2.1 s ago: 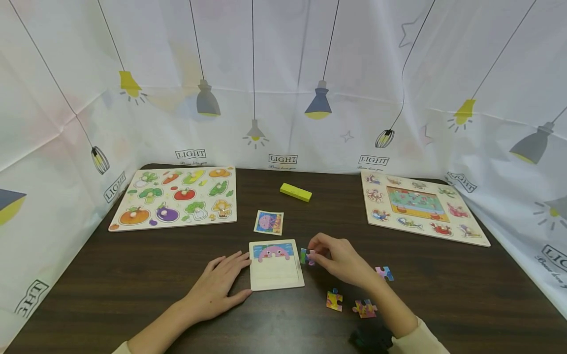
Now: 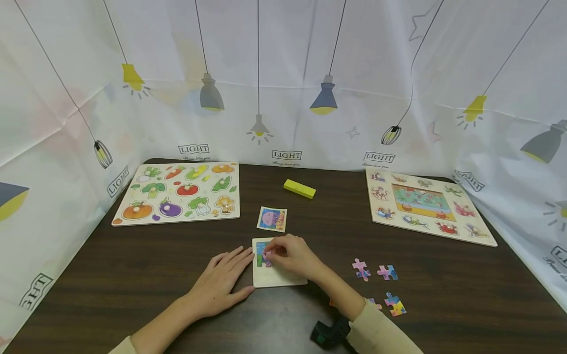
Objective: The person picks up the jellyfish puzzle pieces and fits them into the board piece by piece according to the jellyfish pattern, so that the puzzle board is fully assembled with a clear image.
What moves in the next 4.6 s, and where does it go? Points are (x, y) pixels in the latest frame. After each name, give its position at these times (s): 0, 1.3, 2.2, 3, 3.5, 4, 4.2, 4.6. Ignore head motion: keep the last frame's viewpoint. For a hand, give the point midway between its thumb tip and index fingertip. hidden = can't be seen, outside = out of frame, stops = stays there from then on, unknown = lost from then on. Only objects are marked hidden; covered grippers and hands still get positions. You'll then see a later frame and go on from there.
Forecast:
right hand: (276, 252) (276, 255) (277, 260) (304, 257) (324, 254) (347, 257) (354, 259) (363, 262)

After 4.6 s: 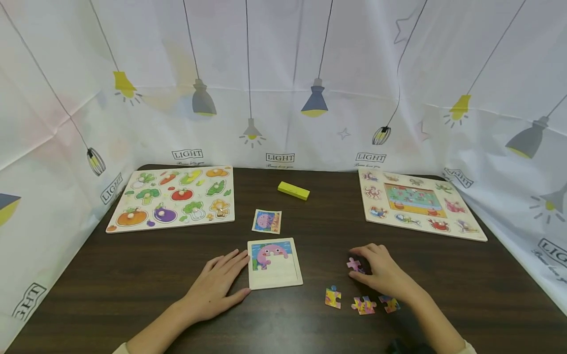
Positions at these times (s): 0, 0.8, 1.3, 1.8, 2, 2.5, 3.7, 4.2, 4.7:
pink and purple jigsaw piece: (355, 266) (355, 266) (350, 267) (340, 261) (333, 259) (313, 255) (275, 260) stops
right hand: (357, 260) (358, 264) (354, 256) (345, 249) (339, 246) (320, 243) (285, 249) stops

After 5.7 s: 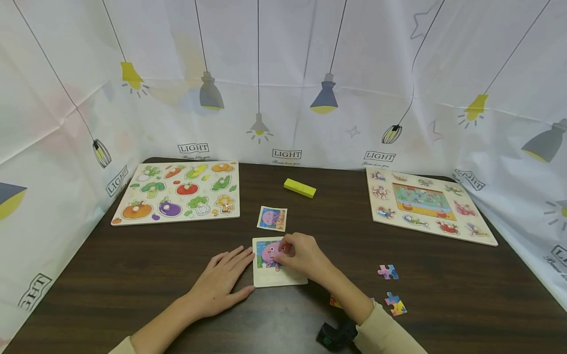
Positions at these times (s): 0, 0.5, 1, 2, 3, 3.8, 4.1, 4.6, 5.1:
right hand: (287, 253) (286, 254) (288, 253) (325, 249) (373, 254) (390, 268) stops

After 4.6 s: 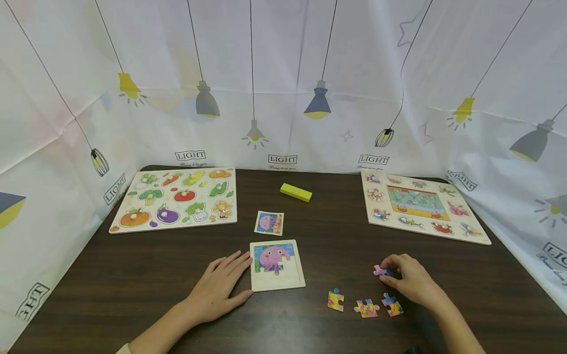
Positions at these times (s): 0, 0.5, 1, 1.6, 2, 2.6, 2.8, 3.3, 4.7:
pink and blue jigsaw piece: (383, 270) (382, 271) (380, 272) (379, 269) (379, 269) (377, 268) (370, 267) (352, 261) (302, 259)
right hand: (387, 271) (386, 272) (385, 272) (383, 267) (383, 268) (384, 264) (380, 261) (364, 256) (314, 252)

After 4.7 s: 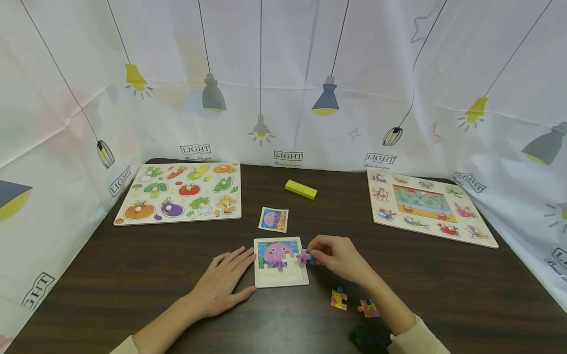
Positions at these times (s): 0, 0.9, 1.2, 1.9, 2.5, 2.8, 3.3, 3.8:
pink and blue jigsaw piece: (307, 258) (292, 259) stops
right hand: (318, 251) (304, 251) (303, 251) (299, 253) (297, 254) (298, 255) (304, 259) (313, 268)

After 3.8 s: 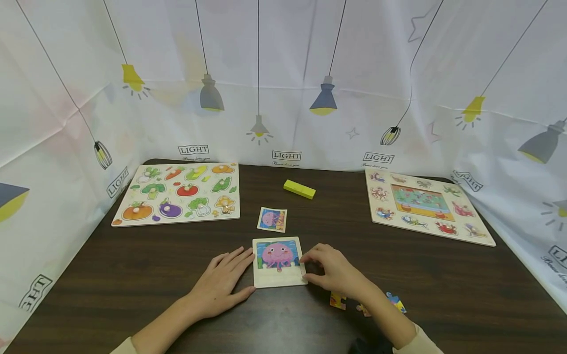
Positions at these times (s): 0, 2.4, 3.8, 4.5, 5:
yellow and orange corner jigsaw piece: (338, 300) (342, 297) (311, 266) (285, 266) (272, 268)
right hand: (312, 268) (346, 290) (322, 261) (298, 261) (286, 263)

